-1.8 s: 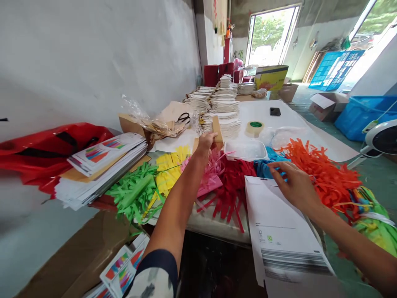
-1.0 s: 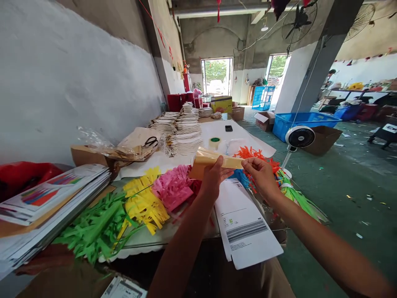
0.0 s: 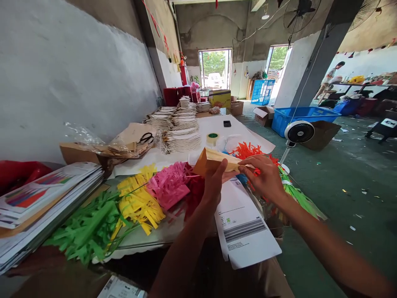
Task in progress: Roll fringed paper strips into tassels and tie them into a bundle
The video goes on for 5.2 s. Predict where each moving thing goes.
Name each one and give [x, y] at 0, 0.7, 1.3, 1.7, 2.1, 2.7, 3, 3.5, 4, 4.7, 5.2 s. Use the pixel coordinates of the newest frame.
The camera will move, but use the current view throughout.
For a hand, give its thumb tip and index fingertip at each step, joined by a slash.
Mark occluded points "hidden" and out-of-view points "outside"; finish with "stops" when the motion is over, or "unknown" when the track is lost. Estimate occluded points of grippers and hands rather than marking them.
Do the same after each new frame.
brown paper envelope: [213, 163] [215, 161] [218, 160] [239, 167] [258, 183] [344, 257] outside [298, 260] [300, 261] [295, 257] [296, 262]
left hand: [229, 158]/[228, 158] [229, 154]/[229, 155] [236, 157]/[235, 164] [244, 158]/[234, 147] [265, 144]/[249, 160] [332, 208]/[318, 223] [338, 241]/[322, 234] [300, 223]/[295, 232] [292, 221]/[287, 245] [285, 222]/[281, 240] [280, 215]/[278, 233]
right hand: [240, 167]/[239, 165] [244, 167]/[241, 165] [242, 167]/[240, 162] [247, 164]/[249, 167] [272, 169]/[268, 166] [344, 237]/[340, 233] [339, 248]/[346, 253] [310, 228]/[309, 233] [309, 224]/[303, 224] [304, 228]/[300, 227] [301, 231]/[297, 229]

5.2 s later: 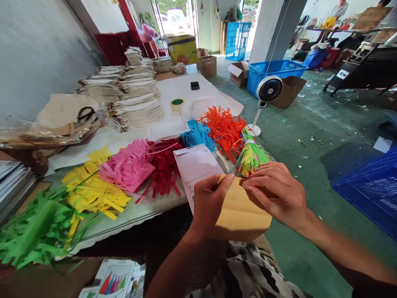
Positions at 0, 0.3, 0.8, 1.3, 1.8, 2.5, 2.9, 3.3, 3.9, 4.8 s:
brown paper envelope: [242, 212] [236, 209] [228, 212] [226, 211] [175, 217] [182, 199] [182, 199] [182, 200] [177, 203] [153, 176]
left hand: [233, 176]/[232, 191] [233, 180]/[227, 199] [223, 180]/[216, 198] [226, 189]/[228, 194] [194, 175]/[194, 181] [188, 168]/[185, 176] [188, 169]/[185, 176] [188, 169]/[186, 176] [185, 167]/[185, 173] [143, 136]/[144, 142]
right hand: [249, 186]/[245, 186] [244, 183]/[238, 179] [236, 185]/[230, 176] [234, 187]/[228, 186] [205, 147]/[209, 148] [187, 152]/[193, 154] [189, 152]/[191, 154] [191, 155]/[190, 153] [195, 148]/[190, 149] [202, 163]/[203, 151]

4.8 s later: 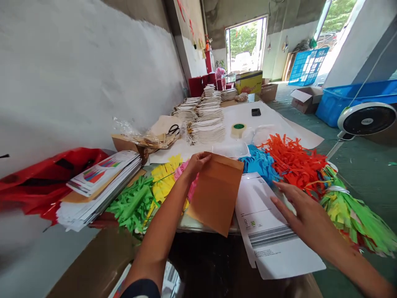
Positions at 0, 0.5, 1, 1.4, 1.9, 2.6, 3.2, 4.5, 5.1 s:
brown paper envelope: [215, 192] [275, 217] [310, 249] [310, 252] [292, 247] [278, 241] [268, 242] [205, 191] [201, 188]
white printed tassel packaging envelope: [272, 228] [272, 228] [272, 228] [272, 228] [272, 228] [272, 228] [272, 228] [272, 228] [280, 232]
left hand: [217, 154]/[214, 158] [279, 159]/[272, 164] [329, 186]/[305, 182] [324, 186]/[298, 186] [320, 203]/[304, 197] [309, 201]/[299, 198] [303, 207]/[295, 204] [208, 159]/[210, 150] [248, 202]/[237, 185]
right hand: [272, 198]/[271, 183] [310, 183]/[306, 185] [348, 210]/[334, 211] [351, 215]/[328, 210] [333, 220]/[313, 201] [315, 207]/[306, 208] [307, 208]/[300, 208] unknown

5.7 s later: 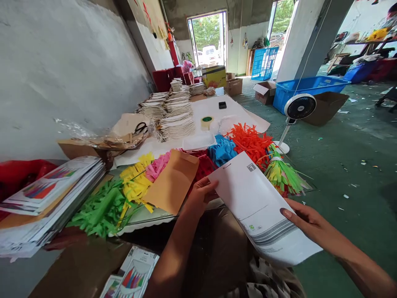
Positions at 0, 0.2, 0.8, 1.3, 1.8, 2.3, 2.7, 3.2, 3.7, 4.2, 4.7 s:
white printed tassel packaging envelope: [257, 209] [256, 208] [239, 167] [246, 196] [233, 195] [239, 207] [239, 220] [245, 233] [243, 231] [242, 234] [242, 230]
left hand: [218, 183]/[218, 177] [215, 181]/[220, 174] [220, 196]/[216, 193] [223, 209]/[212, 189] [205, 190]/[218, 189] [213, 201]/[222, 206] [222, 206]/[222, 208] [237, 222]/[236, 220] [235, 214]/[240, 208] [236, 220]/[246, 216] [232, 214]/[230, 197]
right hand: [282, 210]/[268, 197] [282, 213]/[267, 201] [260, 187]/[256, 169] [258, 205]/[248, 186] [253, 203]/[250, 183] [260, 204]/[260, 187] [261, 214]/[261, 194] [263, 218]/[264, 222] [261, 214]/[255, 208] [264, 219]/[254, 216] [268, 207]/[259, 204]

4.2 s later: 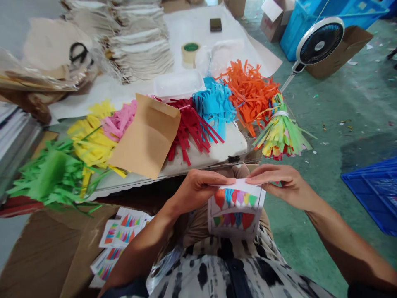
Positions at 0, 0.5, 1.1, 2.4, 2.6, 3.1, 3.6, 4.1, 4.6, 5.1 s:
left hand: [226, 187]/[238, 182] [221, 181]/[220, 160] [205, 191]/[219, 179] [211, 184]/[221, 180] [209, 184]/[217, 180] [216, 193]/[221, 188] [220, 196]/[230, 183] [218, 189]/[225, 185] [230, 185]/[240, 179] [226, 179]/[234, 172]
right hand: [260, 185]/[249, 183] [265, 172]/[252, 167] [264, 180]/[251, 182] [251, 184]/[243, 178] [253, 184]/[247, 183] [251, 193]/[243, 190] [253, 194]/[243, 183] [250, 195]/[242, 187] [246, 185]/[237, 177] [245, 178]/[237, 175]

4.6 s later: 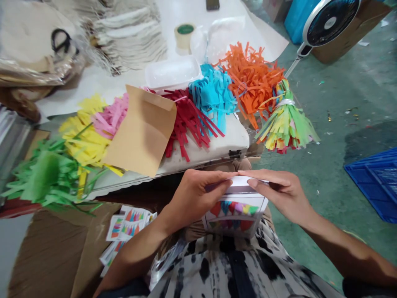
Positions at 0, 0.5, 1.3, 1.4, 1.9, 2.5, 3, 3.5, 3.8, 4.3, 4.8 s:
white printed tassel packaging envelope: [234, 208] [231, 206] [232, 205] [232, 206] [234, 205] [234, 204] [230, 203] [232, 202] [228, 202] [226, 120] [231, 120]
multicolored tassel bundle: [286, 118] [286, 118] [286, 118] [286, 118] [286, 118] [286, 118] [286, 118] [286, 118] [286, 118] [298, 117] [329, 98]
left hand: [232, 184]/[243, 177] [228, 176]/[236, 169] [230, 179]/[228, 165] [230, 178]/[231, 166] [230, 182]/[235, 171] [225, 178]/[230, 170] [223, 182]/[221, 156] [214, 182]/[218, 157] [214, 180]/[212, 162] [326, 89]/[302, 86] [275, 140]/[275, 121]
right hand: [249, 183]/[239, 175] [248, 175]/[240, 172] [248, 178]/[245, 186] [249, 180]/[247, 189] [244, 182]/[242, 185] [261, 173]/[248, 172] [258, 177]/[251, 173] [255, 168]/[258, 180] [306, 117]/[291, 110] [312, 118]/[307, 107] [342, 120]/[323, 116]

